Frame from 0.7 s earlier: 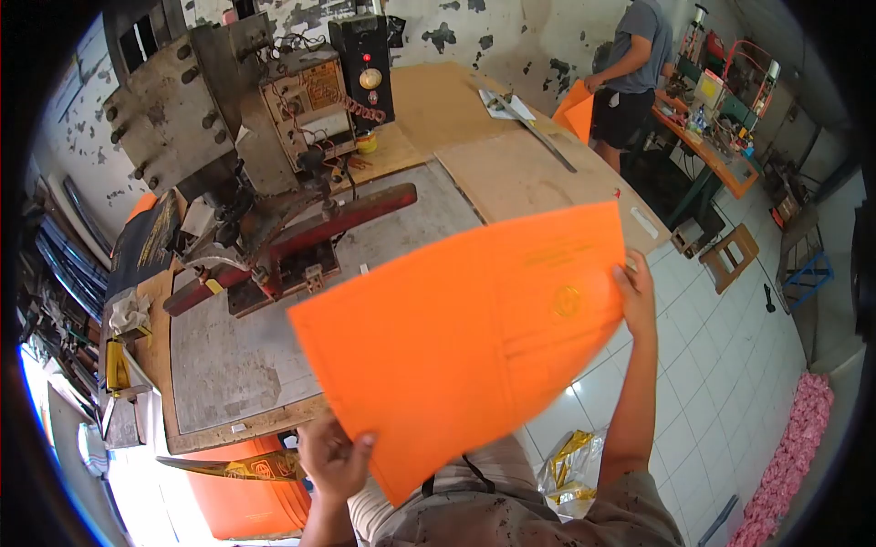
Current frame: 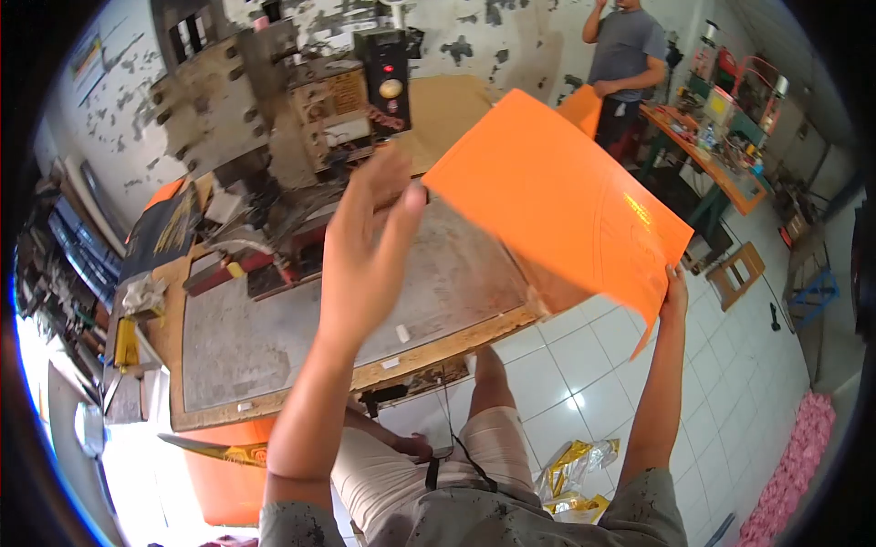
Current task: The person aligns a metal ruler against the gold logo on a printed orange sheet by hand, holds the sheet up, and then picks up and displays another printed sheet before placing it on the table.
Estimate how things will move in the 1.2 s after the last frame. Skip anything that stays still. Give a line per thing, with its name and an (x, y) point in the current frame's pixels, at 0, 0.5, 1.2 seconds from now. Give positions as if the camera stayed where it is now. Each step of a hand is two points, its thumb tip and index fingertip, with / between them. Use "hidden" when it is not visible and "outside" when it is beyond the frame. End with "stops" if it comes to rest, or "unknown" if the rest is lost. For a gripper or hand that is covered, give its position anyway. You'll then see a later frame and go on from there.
orange sheet with gold logo: (561, 205) (536, 194) (499, 184)
left hand: (422, 198)/(402, 157) (279, 448)/(243, 425) (285, 422)/(231, 410)
right hand: (670, 263)/(668, 257) (627, 219)/(627, 212) (564, 216)/(574, 199)

